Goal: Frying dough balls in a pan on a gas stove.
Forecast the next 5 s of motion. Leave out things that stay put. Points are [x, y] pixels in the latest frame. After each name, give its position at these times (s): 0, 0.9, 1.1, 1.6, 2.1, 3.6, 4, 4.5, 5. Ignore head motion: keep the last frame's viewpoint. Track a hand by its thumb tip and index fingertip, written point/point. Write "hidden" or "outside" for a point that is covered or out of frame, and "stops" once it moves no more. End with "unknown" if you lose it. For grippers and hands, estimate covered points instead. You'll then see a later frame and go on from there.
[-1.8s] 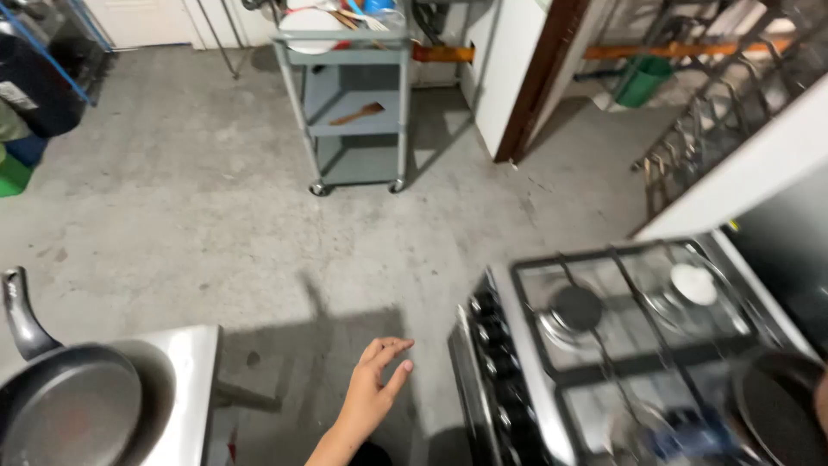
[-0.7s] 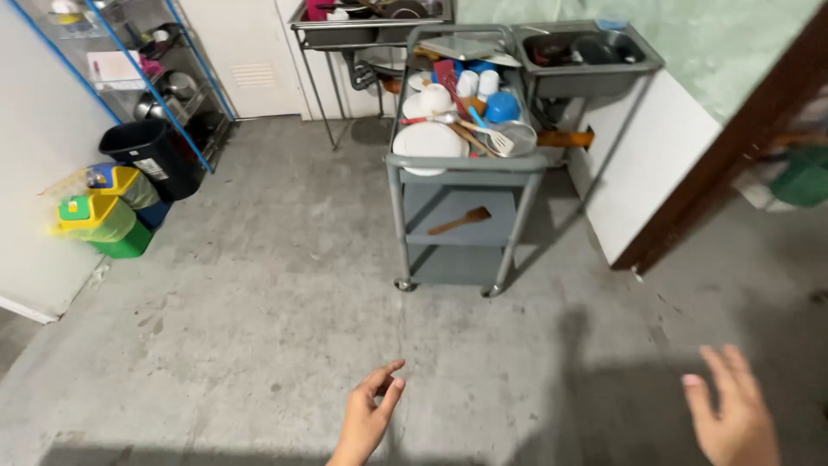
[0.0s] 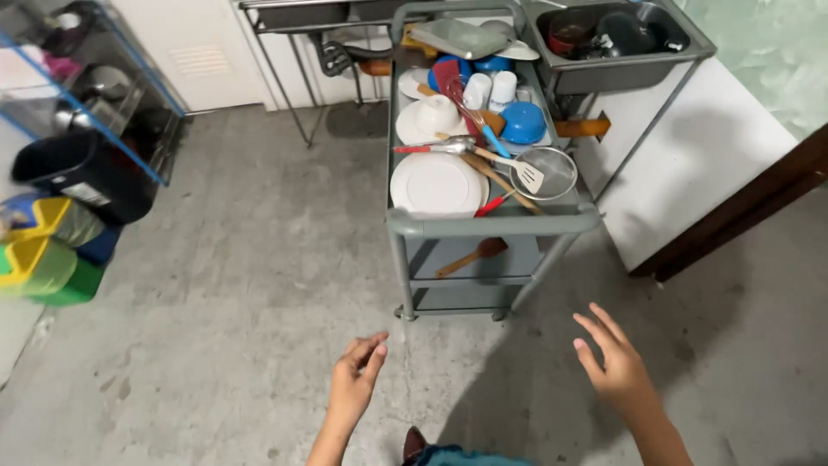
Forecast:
white dinner plate: [435, 186] [435, 186] [418, 183] [420, 174] [421, 174] [485, 197] [507, 211] [504, 209] [512, 203]
large white serving bowl: [481, 189] [481, 189] [481, 189] [481, 189] [481, 189] [399, 133] [411, 160] [392, 131] [417, 153]
red and steel tongs: [435, 146] [435, 146] [435, 146] [435, 146] [425, 139] [417, 121] stops
left hand: [383, 347]/[385, 337] [383, 164]/[383, 160] [389, 169]/[382, 157] [390, 153]/[390, 148] [387, 142]/[391, 126] [398, 155]/[390, 140] [396, 164]/[399, 174] [386, 138]/[395, 150] [395, 161]/[406, 168]
right hand: [575, 336]/[576, 311] [456, 180]/[460, 178] [449, 179]/[466, 176] [448, 168]/[468, 168] [445, 159]/[465, 162] [516, 179]/[508, 189] [548, 199]/[540, 200] stops

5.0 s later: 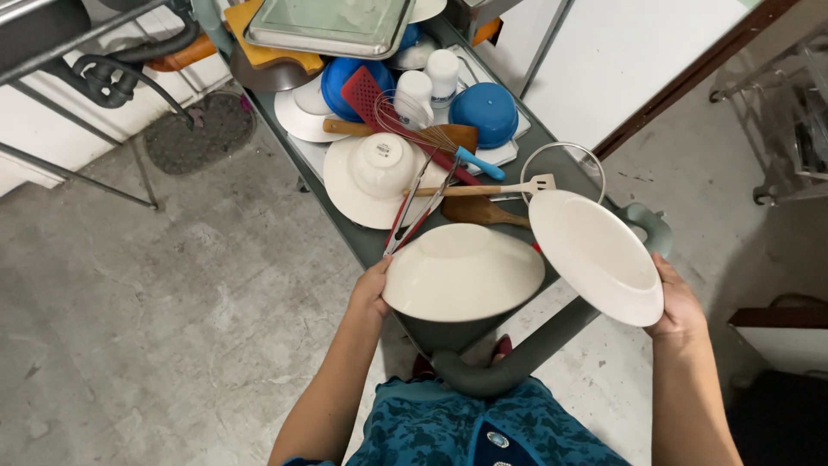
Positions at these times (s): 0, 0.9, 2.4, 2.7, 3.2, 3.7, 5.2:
white dinner plate: [595, 258] [592, 259] [465, 267] [467, 267] [476, 250] stops
large white serving bowl: [463, 272] [461, 280] [456, 324] stops
red and steel tongs: [417, 210] [417, 210] [417, 210] [417, 210] [411, 205] [429, 202] [437, 198]
left hand: [390, 255]/[407, 255] [389, 266]/[403, 265] [408, 272]/[407, 268] [424, 269]/[400, 271] [393, 254]/[378, 225] [394, 247]/[389, 225] [618, 271]/[607, 227]
right hand: [657, 255]/[636, 248] [657, 260]/[635, 250] [501, 254]/[524, 240] [500, 263]/[525, 242] [522, 274]/[539, 242] [532, 269]/[542, 245] [730, 291]/[723, 279]

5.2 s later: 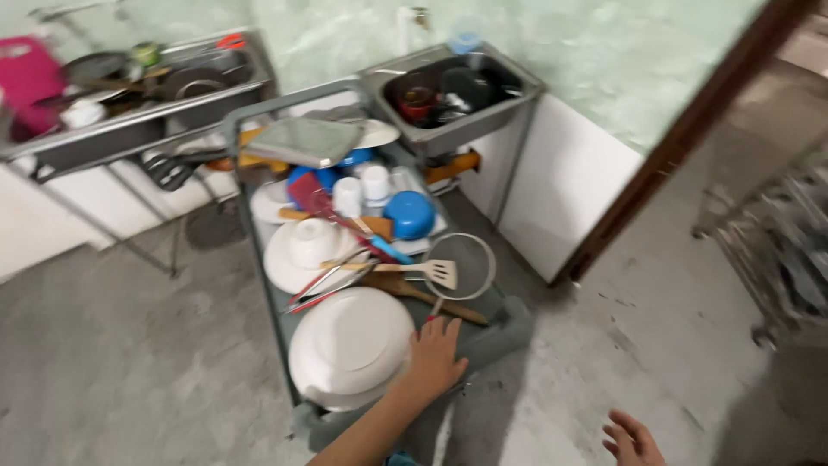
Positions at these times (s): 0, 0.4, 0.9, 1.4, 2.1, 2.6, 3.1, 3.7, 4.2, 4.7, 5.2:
black slotted spatula: [510, 91] [510, 91] [510, 91] [510, 91] [510, 91] [511, 79] [515, 38] [455, 123] [475, 198] [587, 366] outside
left hand: [465, 362]/[455, 319] [505, 355]/[500, 320] [626, 370]/[636, 340] [585, 248]/[595, 235] [488, 231]/[479, 224] [470, 170]/[467, 160] [495, 99]/[490, 95] [485, 129]/[487, 131] [516, 205]/[517, 205] [617, 353]/[615, 349] outside
right hand: [610, 413]/[608, 401] [653, 445]/[648, 433] outside [694, 345]/[686, 353] [571, 139]/[570, 138] [511, 82]/[519, 73] [537, 83]/[530, 81] [484, 77]/[481, 76] [420, 149]/[417, 156] [555, 405]/[536, 396] outside

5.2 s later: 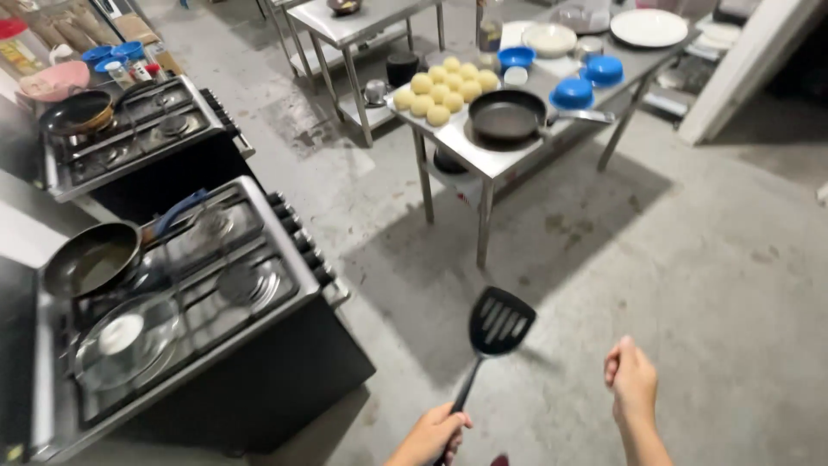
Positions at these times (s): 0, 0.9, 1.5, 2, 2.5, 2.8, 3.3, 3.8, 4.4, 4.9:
black slotted spatula: [475, 366] [497, 147] [433, 153] [481, 120] [512, 148] [503, 145] [507, 73] hidden hidden hidden
black frying pan with silver-black handle: [507, 116] [507, 116] [482, 148] [564, 165] [680, 209] [703, 207] [702, 182] [687, 176] [784, 320] outside
left hand: [465, 412]/[467, 421] [507, 174]/[510, 172] [446, 178]/[448, 178] [482, 150]/[481, 150] [499, 169]/[494, 167] [489, 169]/[482, 160] [530, 83]/[524, 69] [539, 120]/[538, 115] [654, 172]/[660, 169] unknown
right hand: [627, 339]/[613, 359] [511, 197]/[513, 186] [559, 166]/[559, 161] [640, 210]/[639, 205] [682, 278]/[692, 284] [685, 267]/[691, 277] [682, 227]/[692, 237] [665, 210]/[668, 221] [705, 316]/[702, 328] [797, 368]/[785, 378]

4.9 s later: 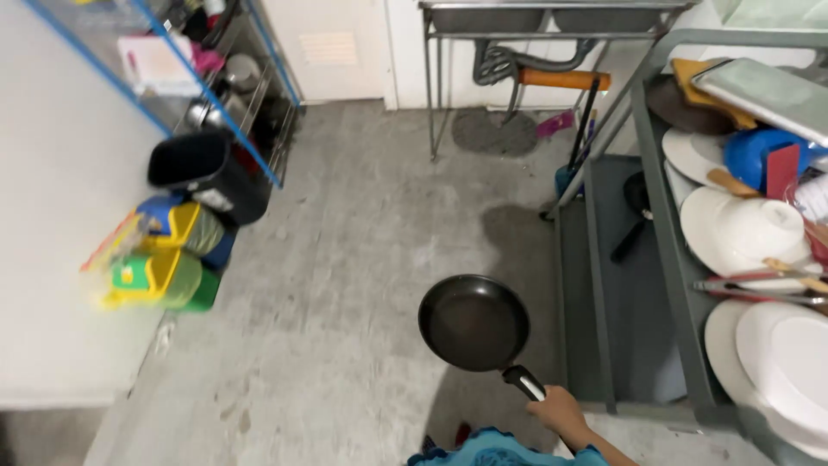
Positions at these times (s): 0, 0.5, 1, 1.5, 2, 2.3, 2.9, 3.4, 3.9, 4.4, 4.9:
black frying pan with silver-black handle: [474, 322] [495, 261] [520, 227] [540, 136] [655, 8] outside [618, 36] [608, 52] [616, 45] stops
right hand: [530, 408]/[542, 411] [527, 331]/[534, 333] [542, 274]/[549, 275] [548, 173]/[557, 180] [616, 46]/[623, 56] outside [659, 5]/[665, 10] [648, 18]/[657, 17] outside outside [588, 22]/[601, 12]

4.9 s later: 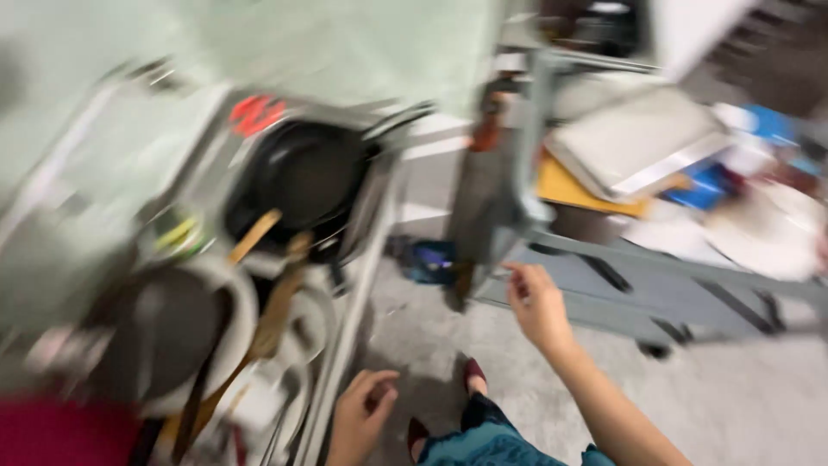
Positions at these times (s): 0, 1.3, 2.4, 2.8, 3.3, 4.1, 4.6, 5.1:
left hand: [394, 393]/[397, 377] [441, 428]/[440, 414] [550, 414]/[553, 405] [694, 395]/[695, 390] outside outside outside outside
right hand: [513, 284]/[508, 264] [571, 345]/[570, 328] [667, 393]/[668, 379] [805, 440]/[796, 422] outside outside outside outside

